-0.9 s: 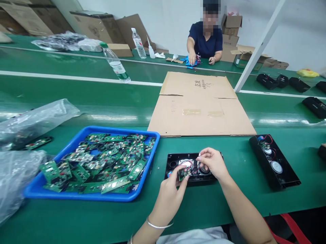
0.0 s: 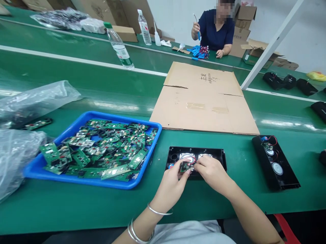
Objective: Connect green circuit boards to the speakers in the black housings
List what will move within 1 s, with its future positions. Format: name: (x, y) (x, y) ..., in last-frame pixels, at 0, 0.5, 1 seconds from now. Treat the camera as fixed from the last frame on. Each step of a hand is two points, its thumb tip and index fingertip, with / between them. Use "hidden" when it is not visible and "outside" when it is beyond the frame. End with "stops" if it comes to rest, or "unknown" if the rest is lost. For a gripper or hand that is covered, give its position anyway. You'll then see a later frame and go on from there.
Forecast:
right hand: (195, 167)/(196, 172) (192, 169)/(192, 167) (200, 159)/(197, 153)

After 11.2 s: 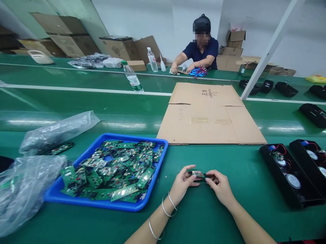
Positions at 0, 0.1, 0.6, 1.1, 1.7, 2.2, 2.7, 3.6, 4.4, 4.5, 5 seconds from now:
green circuit board: (197, 175) (198, 176) (201, 182) (201, 188) (154, 174) (126, 178) (139, 175) (142, 173) stops
green circuit board: hidden hidden hidden hidden hidden hidden hidden hidden (126, 185) (125, 180) (157, 186)
left hand: (198, 175)/(196, 168) (199, 176)/(196, 171) (201, 180)/(204, 183) (202, 186)/(203, 191) (160, 173)/(160, 167) (132, 175)/(128, 170) (129, 180)/(135, 175) (139, 192)/(146, 186) (134, 185)/(136, 177) (131, 179)/(133, 171) (165, 184)/(163, 177)
right hand: (205, 178)/(205, 176) (205, 179)/(206, 176) (212, 173)/(207, 171) (208, 179)/(205, 180) (205, 179)/(204, 172) (203, 179)/(202, 174) (202, 180)/(201, 177) (201, 181)/(200, 179) (202, 181)/(200, 179) (202, 181)/(200, 179) (198, 181)/(196, 181)

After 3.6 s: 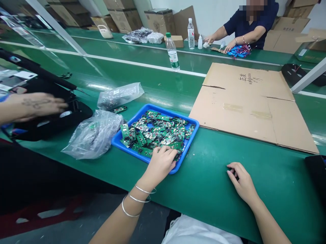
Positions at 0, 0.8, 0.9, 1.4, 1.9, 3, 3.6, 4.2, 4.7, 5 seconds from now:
green circuit board: hidden (166, 151) (165, 147) (191, 161) (211, 166) (215, 168) (211, 179) (208, 171) (205, 169) (206, 168)
left hand: (173, 161)/(178, 158) (172, 153)/(173, 148) (171, 148)/(171, 142) (198, 162)/(197, 155) (216, 169)/(219, 164) (220, 173)/(222, 161) (220, 175)/(225, 175) (215, 164)/(219, 163) (212, 159)/(214, 160) (213, 159)/(215, 160)
right hand: (229, 170)/(226, 168) (229, 170)/(226, 168) (229, 170)/(226, 168) (226, 170)/(223, 169) (226, 165)/(222, 165) (223, 170)/(219, 169) (220, 177)/(215, 175) (221, 171)/(218, 166) (181, 141)/(179, 137) (182, 130)/(182, 131)

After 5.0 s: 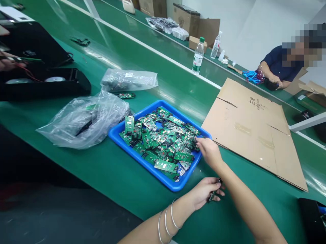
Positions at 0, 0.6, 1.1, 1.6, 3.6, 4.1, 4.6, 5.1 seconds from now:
green circuit board: (129, 125) (129, 125) (129, 125) (129, 125) (131, 120) (162, 118) (204, 169) (212, 184)
right hand: (196, 143)/(195, 144) (204, 137)/(204, 144) (177, 138)/(178, 136) (176, 137)/(176, 138) (126, 129)/(126, 131) (155, 112)/(160, 122) (214, 175)/(210, 172) (227, 189)/(223, 190)

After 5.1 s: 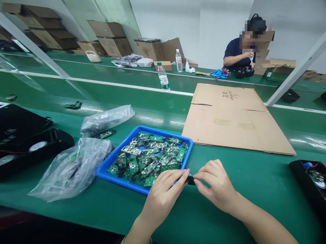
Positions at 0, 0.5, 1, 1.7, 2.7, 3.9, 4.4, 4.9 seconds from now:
green circuit board: (190, 180) (190, 189) (189, 201) (193, 195) (193, 196) (197, 189) (133, 191) (128, 194)
left hand: (183, 182)/(191, 173) (184, 189)/(195, 179) (189, 211)/(196, 195) (193, 206)/(198, 188) (196, 199)/(200, 186) (201, 198)/(203, 184) (132, 190)/(133, 185) (125, 194)/(130, 189)
right hand: (194, 178)/(193, 181) (198, 183)/(197, 189) (199, 195)/(199, 199) (198, 191)/(200, 196) (203, 200)/(195, 198) (200, 188)/(199, 187) (163, 183)/(168, 178) (165, 180)/(168, 179)

